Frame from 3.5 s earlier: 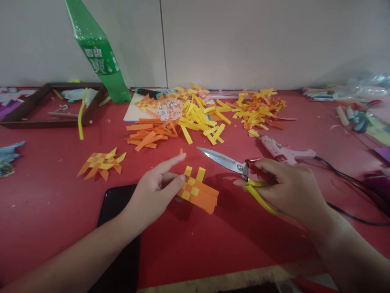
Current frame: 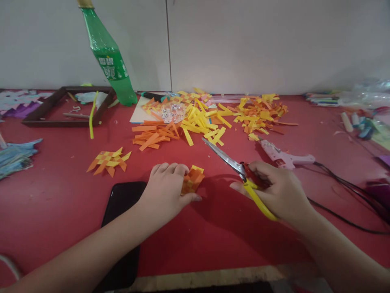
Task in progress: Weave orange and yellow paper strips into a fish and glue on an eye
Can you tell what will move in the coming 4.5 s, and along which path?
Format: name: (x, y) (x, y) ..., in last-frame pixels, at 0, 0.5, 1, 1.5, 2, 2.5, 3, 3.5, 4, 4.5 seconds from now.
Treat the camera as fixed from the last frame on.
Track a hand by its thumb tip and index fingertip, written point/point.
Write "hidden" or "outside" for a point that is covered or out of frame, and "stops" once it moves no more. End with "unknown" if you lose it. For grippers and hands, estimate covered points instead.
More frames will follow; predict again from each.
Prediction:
orange and yellow woven paper fish: (192, 180) (191, 168) (185, 157) (183, 157) (185, 157) (186, 159) (188, 160) (188, 160) (188, 160) (185, 156)
scissors with yellow and red handles: (243, 173) (238, 177) (236, 174) (235, 175) (234, 176) (235, 176) (237, 178) (236, 178) (236, 178) (239, 174)
left hand: (200, 196)/(187, 177) (193, 170)/(187, 160) (192, 164)/(170, 141) (187, 160)/(182, 161) (186, 158)/(182, 169) (187, 160)/(187, 167) (189, 159)/(192, 164) (190, 160)/(191, 164) (190, 160)/(190, 166) (184, 156)/(180, 167)
right hand: (229, 183)/(256, 185) (226, 188)/(247, 186) (227, 182)/(246, 177) (227, 182)/(245, 177) (229, 182)/(243, 176) (229, 181)/(241, 176) (229, 183)/(245, 178) (229, 185)/(244, 178) (228, 187)/(245, 179) (231, 180)/(252, 180)

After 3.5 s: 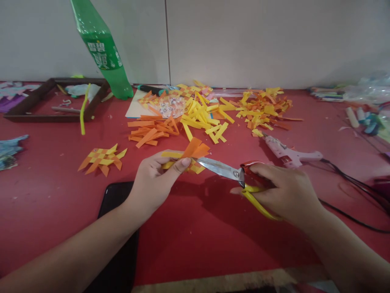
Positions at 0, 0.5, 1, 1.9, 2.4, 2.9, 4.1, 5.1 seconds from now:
orange and yellow woven paper fish: (190, 157) (189, 157) (186, 153) (185, 150) (192, 150) (215, 169) (221, 165) (198, 190)
scissors with yellow and red handles: (241, 177) (240, 176) (244, 172) (243, 167) (241, 168) (265, 202) stops
left hand: (192, 157)/(192, 162) (192, 157)/(192, 164) (185, 153)/(180, 165) (186, 154)/(177, 153) (184, 152)/(178, 148) (202, 171)/(201, 171) (138, 190)/(135, 168) (209, 188)/(204, 166)
right hand: (233, 184)/(249, 176) (233, 186)/(250, 178) (236, 178)/(257, 178) (238, 174)/(260, 177) (253, 181)/(256, 179) (248, 184)/(243, 175) (234, 166)/(236, 178) (226, 170)/(226, 181)

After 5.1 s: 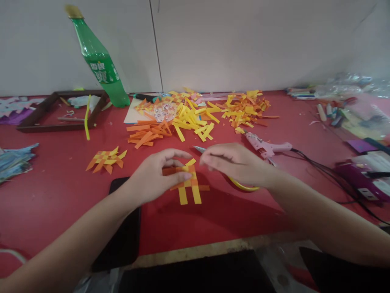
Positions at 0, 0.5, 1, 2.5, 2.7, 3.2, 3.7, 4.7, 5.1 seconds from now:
orange and yellow woven paper fish: (186, 177) (175, 155) (173, 144) (174, 150) (174, 150) (176, 145) (171, 141) stops
scissors with yellow and red handles: (235, 177) (224, 161) (224, 163) (230, 178) (229, 178) (230, 174) (233, 173) (228, 181) (227, 180)
left hand: (194, 174)/(191, 159) (173, 156)/(167, 146) (165, 143)/(157, 130) (170, 151)/(157, 132) (171, 150)/(157, 132) (178, 154)/(169, 151) (169, 149)/(166, 153) stops
right hand: (205, 159)/(209, 169) (238, 175)/(236, 170) (220, 169)/(234, 170) (220, 191)/(238, 185) (220, 190)/(239, 184) (222, 187)/(240, 185) (226, 188)/(235, 182) (222, 196)/(235, 192) (221, 195)/(235, 192)

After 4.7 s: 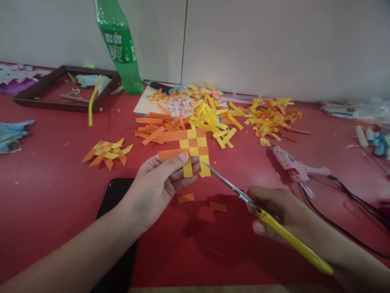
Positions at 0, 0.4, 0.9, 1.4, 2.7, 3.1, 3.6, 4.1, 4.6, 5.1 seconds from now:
orange and yellow woven paper fish: (192, 146) (190, 143) (188, 143) (185, 142) (187, 145) (187, 145) (187, 145) (185, 140) (189, 146) (186, 139)
scissors with yellow and red handles: (251, 204) (251, 204) (249, 204) (249, 204) (249, 205) (249, 205) (250, 205) (258, 203) (248, 194) (251, 190)
left hand: (188, 154)/(189, 158) (187, 151)/(186, 157) (185, 152)/(184, 155) (183, 150)/(181, 154) (186, 152)/(179, 167) (187, 152)/(179, 169) (186, 151)/(182, 160) (184, 151)/(173, 150) (185, 152)/(176, 149) (195, 164)/(175, 151)
right hand: (246, 226)/(259, 220) (245, 224)/(258, 220) (241, 223)/(256, 219) (243, 224)/(259, 220) (241, 223)/(262, 220) (240, 224)/(266, 218) (239, 220)/(266, 216) (249, 216)/(276, 214) (248, 201)/(263, 202) unknown

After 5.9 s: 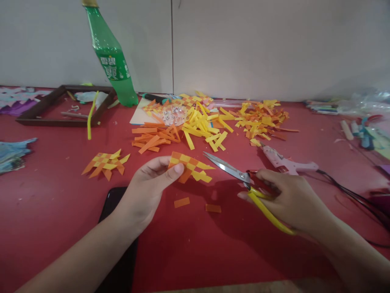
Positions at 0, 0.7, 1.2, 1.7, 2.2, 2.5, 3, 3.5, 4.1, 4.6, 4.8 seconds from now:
orange and yellow woven paper fish: (186, 166) (193, 162) (175, 156) (172, 156) (171, 161) (172, 162) (175, 163) stops
scissors with yellow and red handles: (248, 181) (248, 184) (251, 181) (249, 201) (249, 208) stops
left hand: (184, 165)/(175, 164) (188, 169)/(178, 161) (186, 166)/(174, 163) (185, 164)/(176, 159) (185, 164)/(180, 157) (186, 166)/(180, 158) (189, 170)/(181, 161) (190, 171)/(184, 162) stops
right hand: (238, 193)/(265, 194) (237, 197)/(265, 195) (239, 193)/(266, 194) (244, 221)/(256, 214) (242, 227)/(251, 219) (242, 225)/(256, 219) (244, 226)/(255, 221) (242, 227)/(256, 222) (242, 228)/(258, 221) (242, 228)/(260, 222) (242, 227)/(261, 221)

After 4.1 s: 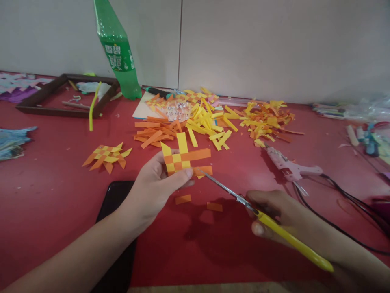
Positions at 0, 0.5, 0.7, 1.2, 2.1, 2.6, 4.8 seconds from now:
orange and yellow woven paper fish: (180, 160) (180, 159) (181, 159) (181, 159) (211, 177) (224, 196) (192, 156)
scissors with yellow and red handles: (251, 208) (251, 207) (251, 207) (250, 207) (262, 170) (247, 175) hidden
left hand: (194, 167)/(187, 159) (193, 167)/(187, 159) (193, 167)/(187, 159) (194, 168)/(186, 161) (207, 184)/(198, 166) (216, 204)/(212, 184) (191, 161)/(185, 165)
right hand: (244, 228)/(259, 222) (244, 228)/(262, 223) (244, 227)/(263, 222) (241, 226)/(263, 223) (239, 196)/(244, 192) (223, 214)/(221, 207) unknown

